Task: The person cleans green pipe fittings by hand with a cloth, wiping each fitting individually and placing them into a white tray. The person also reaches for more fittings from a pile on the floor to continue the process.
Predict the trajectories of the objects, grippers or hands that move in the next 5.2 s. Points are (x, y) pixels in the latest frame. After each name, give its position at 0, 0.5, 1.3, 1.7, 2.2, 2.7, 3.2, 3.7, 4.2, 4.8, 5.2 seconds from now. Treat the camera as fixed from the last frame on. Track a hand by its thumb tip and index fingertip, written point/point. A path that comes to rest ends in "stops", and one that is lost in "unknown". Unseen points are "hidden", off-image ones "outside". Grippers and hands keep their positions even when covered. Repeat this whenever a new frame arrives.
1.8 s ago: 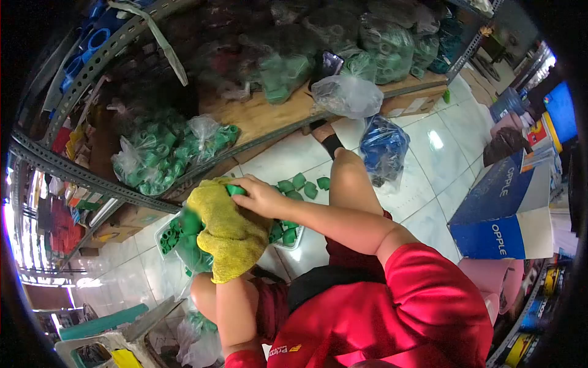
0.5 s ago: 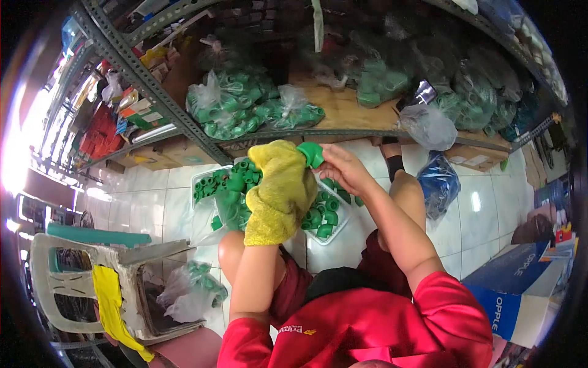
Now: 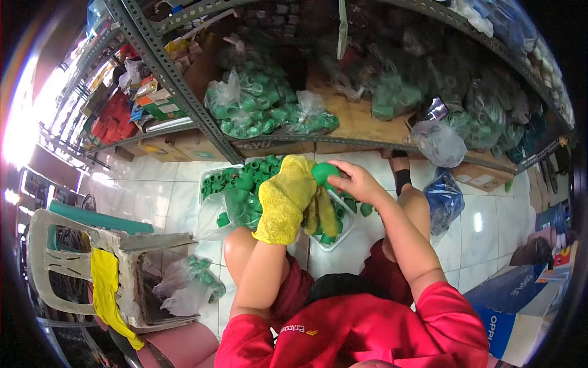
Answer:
green pipe elbow fitting: (325, 174) (326, 174) (330, 178) (322, 175) (342, 160) (336, 185) (324, 187) (324, 183) (323, 176) (327, 176) (330, 178)
left hand: (313, 178)/(308, 171) (315, 179)/(312, 168) (316, 180)/(316, 166) (312, 177)/(315, 159) (310, 180)/(308, 171) (314, 176)/(311, 169) (313, 178)/(313, 164) (316, 189)/(319, 163) (323, 198)/(323, 171) (319, 189)/(319, 165) (318, 183)/(314, 165)
right hand: (330, 183)/(327, 166) (334, 179)/(329, 160) (339, 171)/(333, 169) (328, 183)/(323, 170) (337, 175)/(338, 150) (336, 174)/(332, 172) (324, 184)/(324, 176) (324, 190)/(324, 168) (329, 190)/(327, 161) (332, 183)/(325, 166) (339, 181)/(331, 171)

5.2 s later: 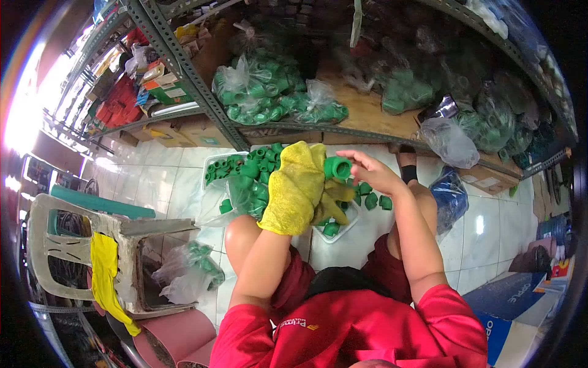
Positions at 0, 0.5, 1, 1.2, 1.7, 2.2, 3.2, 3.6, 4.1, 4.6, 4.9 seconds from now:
yellow cloth: (300, 188) (299, 187) (292, 192) (299, 190) (302, 198) (287, 193) (300, 191) (285, 182) (259, 192) (257, 199) (259, 198)
green pipe elbow fitting: (337, 168) (346, 152) (334, 167) (335, 168) (331, 160) (346, 152) (333, 174) (330, 177) (346, 205) hidden hidden
left hand: (325, 173)/(322, 154) (328, 176)/(325, 153) (327, 173)/(323, 164) (323, 173)/(318, 166) (327, 189)/(328, 171) (319, 182)/(317, 179) (323, 176)/(323, 163) (315, 167)/(312, 155) (295, 202)/(293, 189) (292, 216)/(289, 205) (293, 210)/(290, 200)
right hand: (346, 172)/(338, 161) (361, 152)/(340, 144) (343, 166)/(334, 159) (338, 176)/(335, 162) (342, 172)/(338, 150) (357, 147)/(345, 140) (332, 163)/(332, 165) (331, 169)/(331, 178) (349, 206)/(351, 201) (374, 212)/(372, 215) (368, 206)/(376, 209)

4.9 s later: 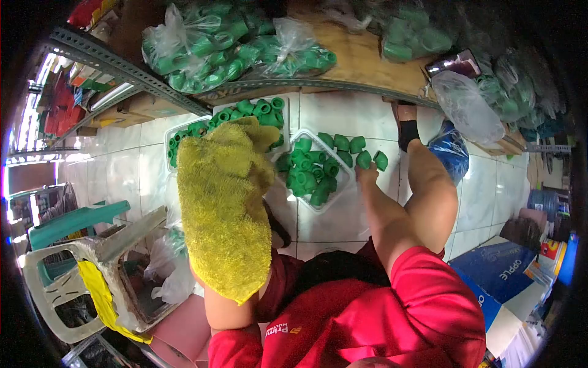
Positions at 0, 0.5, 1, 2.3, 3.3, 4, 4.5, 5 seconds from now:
yellow cloth: (224, 204) (236, 208) (268, 204) (289, 201) (314, 194) (300, 186) (301, 176) (321, 175)
green pipe elbow fitting: (364, 160) (339, 131) (294, 202) (314, 218) (330, 194) (344, 216) (356, 206) (369, 196)
left hand: (272, 212)/(265, 199) (279, 173)/(269, 160) (308, 183)/(303, 169) (325, 184)/(311, 165) (338, 187)/(330, 160) (325, 185)/(327, 168) (332, 178)/(325, 148) (344, 189)/(342, 165)
right hand: (359, 163)/(368, 165) (341, 129)/(347, 126) (313, 170)/(310, 139) (336, 149)/(320, 127) (350, 151)/(343, 130) (345, 146)/(326, 131) (346, 143)/(336, 125) (370, 120)/(348, 113)

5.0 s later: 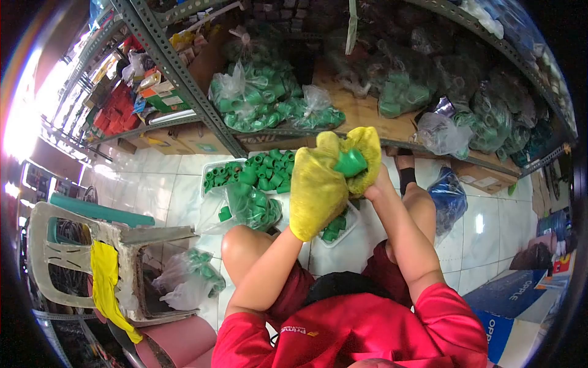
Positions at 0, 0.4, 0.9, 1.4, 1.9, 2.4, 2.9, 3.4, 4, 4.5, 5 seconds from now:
yellow cloth: (329, 180) (324, 190) (322, 195) (312, 183) (313, 190) (306, 195) (310, 194) (311, 197) (291, 190) stops
green pipe elbow fitting: (350, 163) (343, 162) (334, 160) (326, 159) (335, 167) (326, 165) (338, 164) (325, 168) (303, 153) (309, 152) (298, 158)
left hand: (343, 186)/(341, 169) (328, 181)/(335, 171) (336, 190)/(334, 175) (319, 177)/(316, 162) (327, 180)/(324, 164) (319, 178)/(312, 165) (318, 167)/(332, 161) (324, 173)/(324, 167) (311, 178)/(299, 174) (310, 169)/(301, 166) (298, 174)/(292, 166)
right hand: (360, 146)/(347, 143) (342, 161)/(347, 143) (342, 160)/(341, 145) (347, 157)/(340, 151) (346, 153)/(343, 151) (325, 177)/(330, 158) (351, 153)/(333, 162) (349, 152)/(341, 157) (345, 171)/(331, 182) (346, 174)/(330, 187) (348, 158)/(335, 156)

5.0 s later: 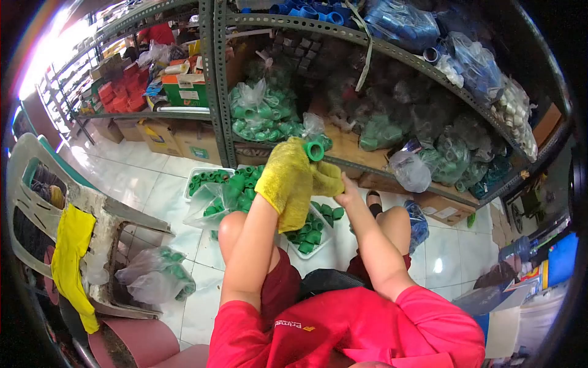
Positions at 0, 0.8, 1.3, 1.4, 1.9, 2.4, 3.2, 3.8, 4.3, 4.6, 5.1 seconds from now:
yellow cloth: (294, 182) (301, 181) (309, 166) (312, 170) (341, 168) (317, 180) (335, 195) (337, 190) (337, 175) (350, 172) (335, 186)
green pipe elbow fitting: (313, 151) (324, 155) (325, 147) (325, 147) (330, 150) (323, 150) (330, 158) (326, 152) (300, 144) (307, 144) (330, 162)
left hand: (312, 162)/(306, 157) (317, 165)/(309, 162) (327, 157)/(322, 146) (324, 158)/(319, 146) (312, 144)/(310, 148) (322, 156)/(314, 146) (326, 158)/(324, 148) (321, 147)/(321, 137) (297, 142)/(294, 138) (295, 139)/(306, 141) (331, 169)/(329, 146)
right hand: (338, 170)/(327, 167) (335, 183)/(327, 167) (329, 162)/(324, 155) (333, 158)/(327, 152) (342, 162)/(342, 153) (331, 171)/(327, 156) (340, 174)/(327, 165) (342, 170)/(323, 160) (350, 162)/(338, 151) (367, 150)/(357, 147) (329, 173)/(329, 161)

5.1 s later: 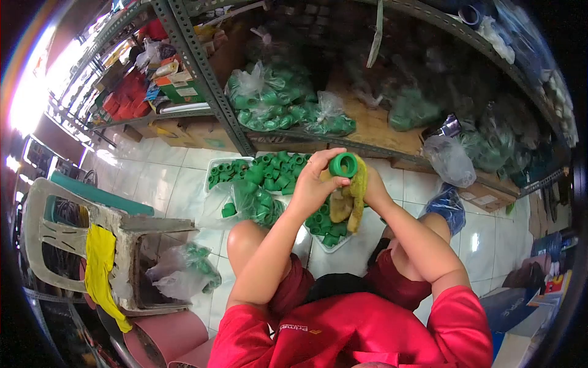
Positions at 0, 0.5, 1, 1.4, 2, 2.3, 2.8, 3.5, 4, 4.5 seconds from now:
yellow cloth: (350, 195) (358, 183) (344, 192) (348, 208) (350, 197) (347, 208) (350, 205) (354, 182) (357, 213) (406, 162)
green pipe elbow fitting: (343, 166) (330, 178) (327, 183) (348, 170) (341, 178) (332, 179) (347, 169) (336, 172) (340, 162) (305, 206)
left hand: (343, 178)/(338, 147) (324, 168)/(320, 154) (322, 162)/(326, 178) (345, 173)/(340, 156) (343, 165)/(340, 161) (328, 155)/(328, 161) (344, 175)/(346, 155) (333, 160)/(337, 168) (341, 165)/(335, 146) (310, 205)/(292, 203)
right hand: (343, 178)/(343, 162) (355, 162)/(349, 150) (346, 178)/(344, 167) (344, 169)/(340, 173) (343, 183)/(341, 178) (354, 173)/(353, 163) (351, 170)/(347, 169) (351, 175)/(354, 166) (359, 181)/(353, 177) (430, 154)/(421, 145)

